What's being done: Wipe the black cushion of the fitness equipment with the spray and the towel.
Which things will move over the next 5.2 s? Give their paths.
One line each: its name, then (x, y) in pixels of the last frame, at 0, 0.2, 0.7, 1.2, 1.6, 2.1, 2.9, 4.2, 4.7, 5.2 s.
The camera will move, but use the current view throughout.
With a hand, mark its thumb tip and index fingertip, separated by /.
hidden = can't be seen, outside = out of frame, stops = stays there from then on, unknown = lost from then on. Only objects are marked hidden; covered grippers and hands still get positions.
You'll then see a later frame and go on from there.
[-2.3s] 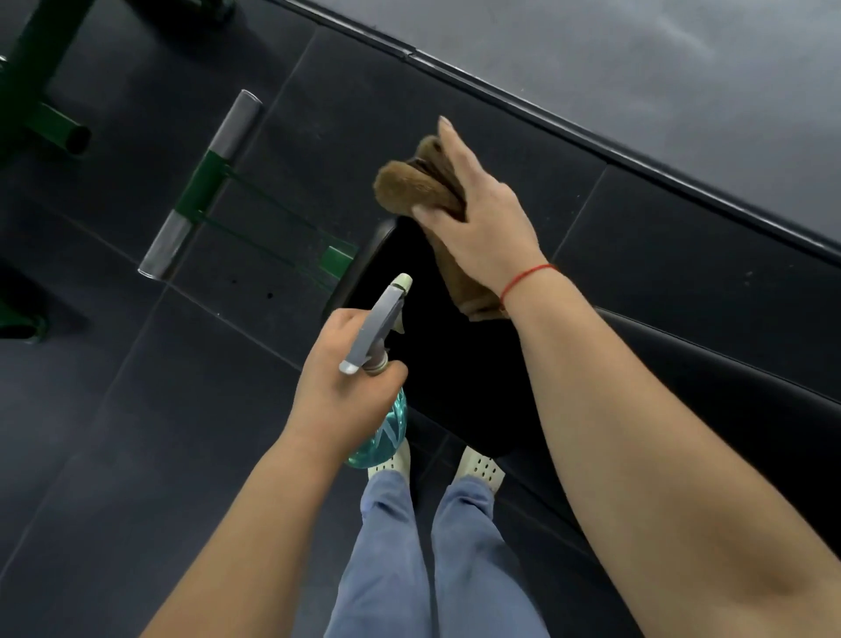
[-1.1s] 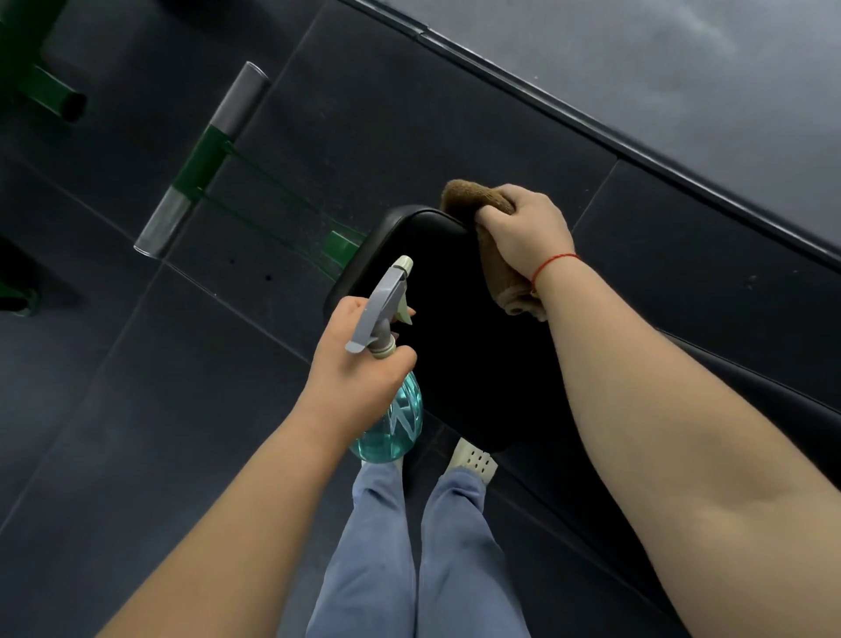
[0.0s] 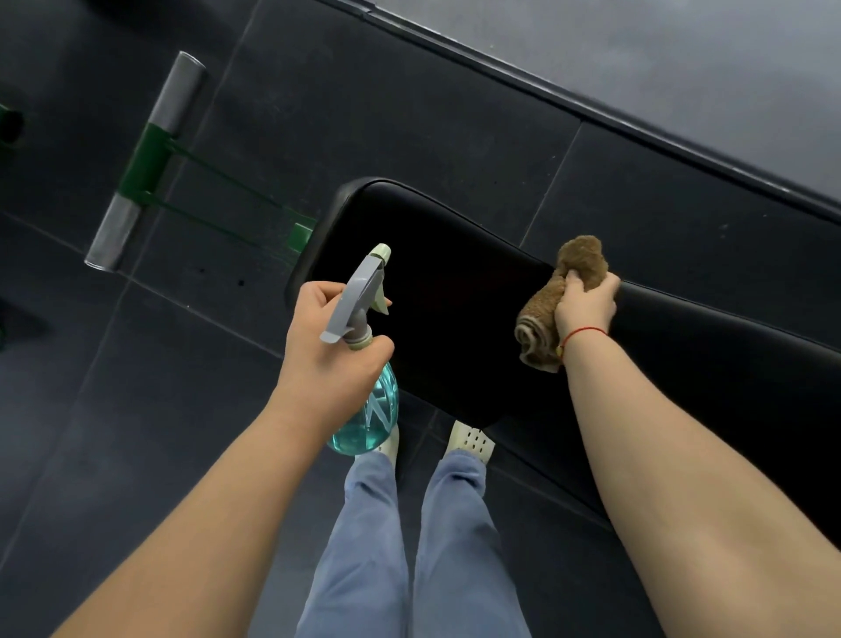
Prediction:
teal spray bottle with grey trigger head: (359, 339) (360, 341) (358, 340) (357, 349) (309, 377) (264, 393) (327, 431) outside outside hidden
brown towel: (555, 301) (549, 339) (559, 305) (495, 429) (483, 433) (436, 416) (492, 439) outside outside hidden
left hand: (380, 338)/(377, 303) (380, 338)/(372, 302) (378, 341)/(373, 302) (377, 354)/(365, 304) (328, 386)/(355, 359) (279, 404)/(305, 378) (355, 437)/(387, 424) outside outside unknown
right hand: (576, 270)/(592, 271) (570, 310)/(579, 318) (581, 281)/(596, 263) (517, 409)/(534, 405) (505, 420)/(539, 420) (450, 410)/(454, 419) (528, 439)/(512, 428) outside outside unknown

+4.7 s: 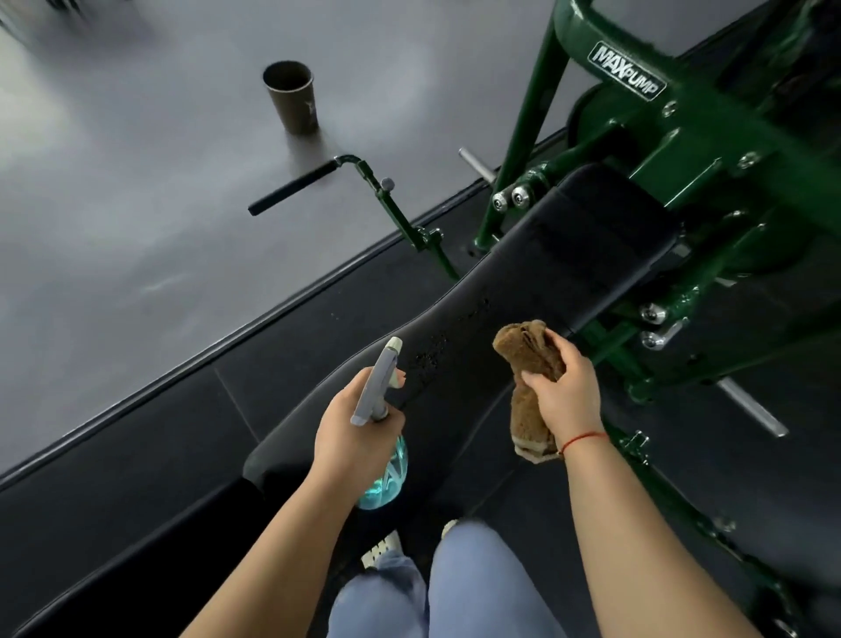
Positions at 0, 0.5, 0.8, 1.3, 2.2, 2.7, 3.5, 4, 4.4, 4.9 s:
teal spray bottle with grey trigger head: (378, 414) (509, 345) (538, 313) (547, 278) (544, 257) (523, 264) (517, 256) (544, 242) (563, 239) (560, 256)
brown towel: (528, 387) (670, 256) (626, 236) (637, 222) (608, 192) (571, 165) (558, 188) (650, 205) (665, 216) (630, 315)
left hand: (387, 416)/(402, 382) (521, 351)/(535, 314) (542, 322)/(559, 283) (550, 286)/(565, 245) (547, 262)/(562, 227) (528, 268)/(537, 232) (524, 257)/(529, 222) (549, 248)/(564, 212) (570, 246)/(584, 214) (566, 263)/(581, 231)
right hand: (525, 370)/(543, 330) (667, 247)/(710, 207) (612, 248)/(602, 209) (632, 224)/(599, 208) (596, 194)/(596, 152) (539, 180)/(535, 173) (526, 189)/(505, 189) (651, 178)/(649, 167) (671, 182)/(690, 160) (644, 293)/(660, 293)

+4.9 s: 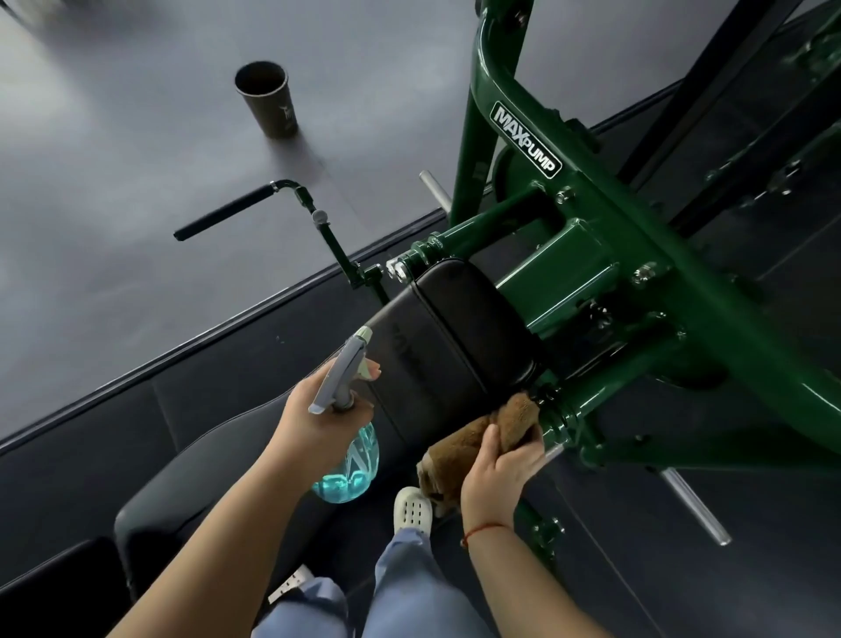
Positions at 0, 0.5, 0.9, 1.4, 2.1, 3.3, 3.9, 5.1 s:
teal spray bottle with grey trigger head: (344, 403) (306, 431) (266, 449) (242, 436) (252, 419) (191, 440) (175, 466) (185, 486)
brown towel: (473, 450) (476, 416) (398, 474) (422, 437) (404, 412) (397, 330) (361, 427) (383, 446)
left hand: (359, 407)/(376, 373) (325, 436)/(345, 407) (279, 458)/(301, 435) (262, 446)/(281, 417) (270, 424)/(288, 395) (209, 443)/(220, 410) (196, 468)/(201, 434) (202, 487)/(215, 455)
right hand: (490, 429)/(520, 424) (488, 405)/(538, 413) (425, 463)/(460, 467) (405, 467)/(404, 410) (384, 417)/(363, 393) (371, 322)/(365, 283) (346, 455)/(310, 454) (381, 467)/(353, 420)

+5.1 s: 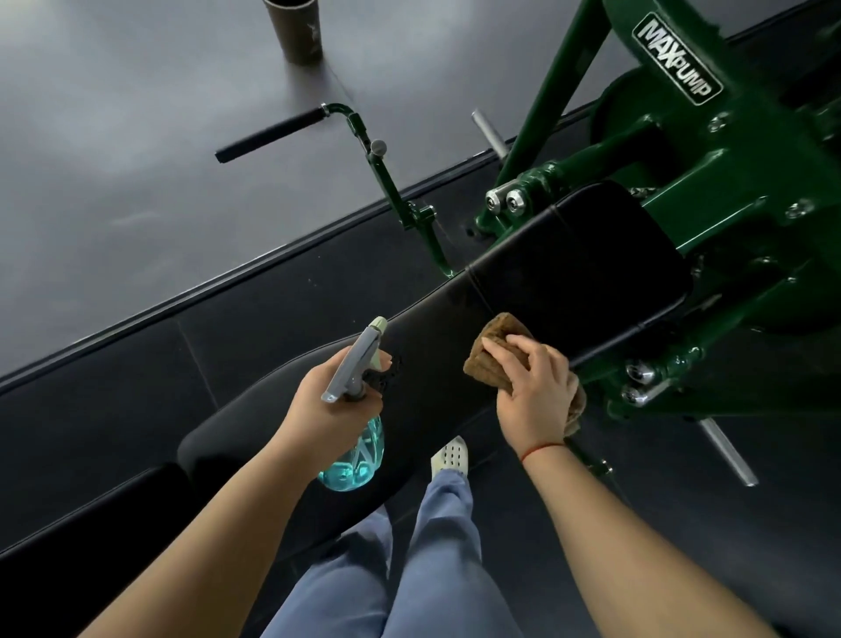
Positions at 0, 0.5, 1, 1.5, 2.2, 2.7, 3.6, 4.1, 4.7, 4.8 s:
teal spray bottle with grey trigger head: (355, 393) (319, 397) (277, 406) (293, 405) (323, 374) (312, 387) (284, 443) (262, 478) stops
brown towel: (518, 371) (506, 369) (443, 381) (454, 352) (452, 304) (412, 319) (395, 336) (422, 407) (352, 421) (361, 393)
left hand: (368, 397)/(387, 363) (335, 404)/(355, 370) (292, 411)/(306, 378) (311, 409)/(321, 376) (339, 374)/(340, 338) (325, 386)/(326, 351) (297, 440)/(299, 410) (279, 476)/(280, 450) (277, 477)/(275, 451) (273, 479)/(271, 453)
right hand: (510, 392)/(488, 344) (504, 387)/(484, 337) (431, 388)/(410, 349) (436, 355)/(435, 307) (419, 286)/(425, 259) (382, 295)/(382, 291) (366, 338)/(347, 313) (427, 395)/(408, 357) (336, 411)/(310, 379) (355, 373)/(330, 338)

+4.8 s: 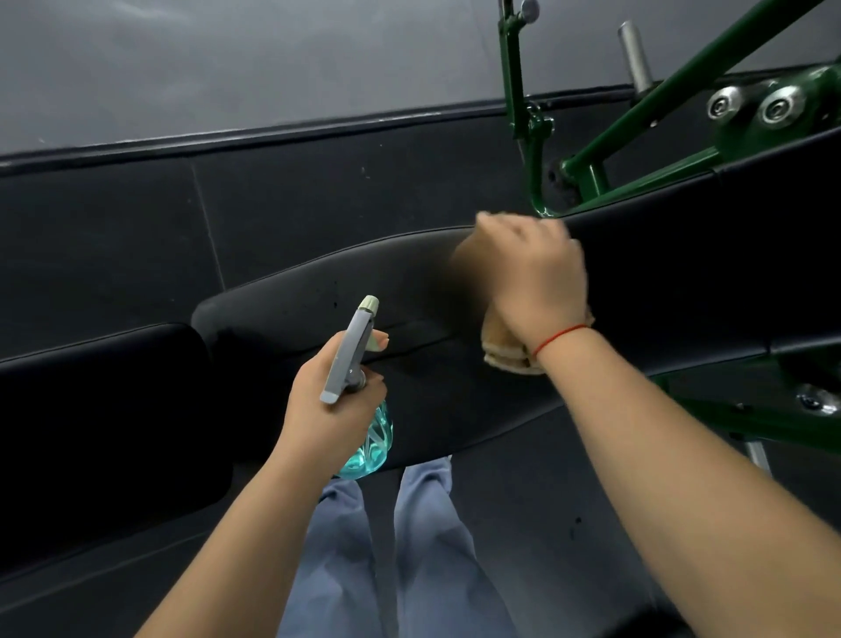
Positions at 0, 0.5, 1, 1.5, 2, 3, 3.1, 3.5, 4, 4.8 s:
teal spray bottle with grey trigger head: (356, 380) (361, 366) (348, 344) (306, 350) (289, 360) (328, 468) (335, 483) (372, 532) (375, 531) (439, 546)
brown towel: (510, 303) (476, 258) (525, 221) (400, 253) (469, 281) (483, 425) (524, 395) (553, 329) (468, 447) (609, 399)
left hand: (374, 380)/(384, 344) (379, 363)/(384, 328) (363, 342)/(369, 309) (323, 346)/(325, 310) (303, 360)/(309, 324) (353, 459)/(355, 427) (358, 476)/(360, 444) (394, 520)/(397, 485) (402, 520)/(401, 482) (463, 537)/(473, 505)
right hand: (508, 274)/(492, 213) (439, 232)/(445, 192) (499, 205)/(511, 217) (354, 220)/(369, 210) (474, 281)/(432, 254) (460, 450)/(422, 447) (502, 412)/(456, 399) (509, 332)/(504, 277) (436, 481)/(397, 456) (575, 407)/(643, 407)

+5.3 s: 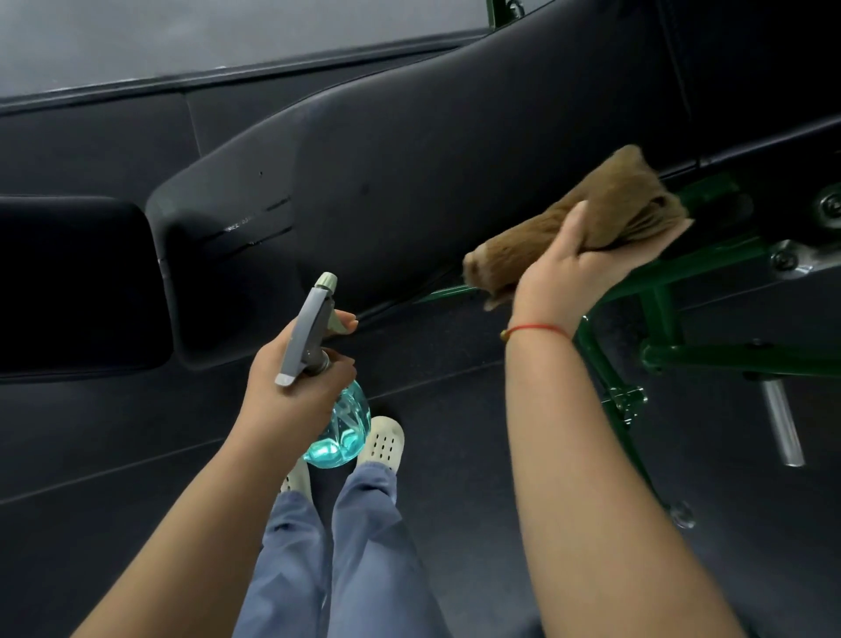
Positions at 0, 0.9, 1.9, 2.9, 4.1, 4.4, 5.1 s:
teal spray bottle with grey trigger head: (318, 364) (154, 342) (68, 287) (41, 254) (66, 206) (78, 188) (36, 209)
brown towel: (578, 226) (319, 347) (331, 211) (255, 213) (285, 124) (380, 80) (217, 162)
left hand: (350, 366)/(357, 326) (175, 347)/(185, 307) (95, 291)/(90, 249) (71, 258)/(60, 216) (101, 210)/(90, 164) (114, 192)/(98, 146) (70, 209)/(42, 164)
right hand: (581, 211)/(663, 230) (334, 324)/(392, 352) (309, 225)/(323, 157) (244, 231)/(223, 187) (259, 114)/(234, 83) (338, 50)/(366, 52) (168, 153)/(186, 152)

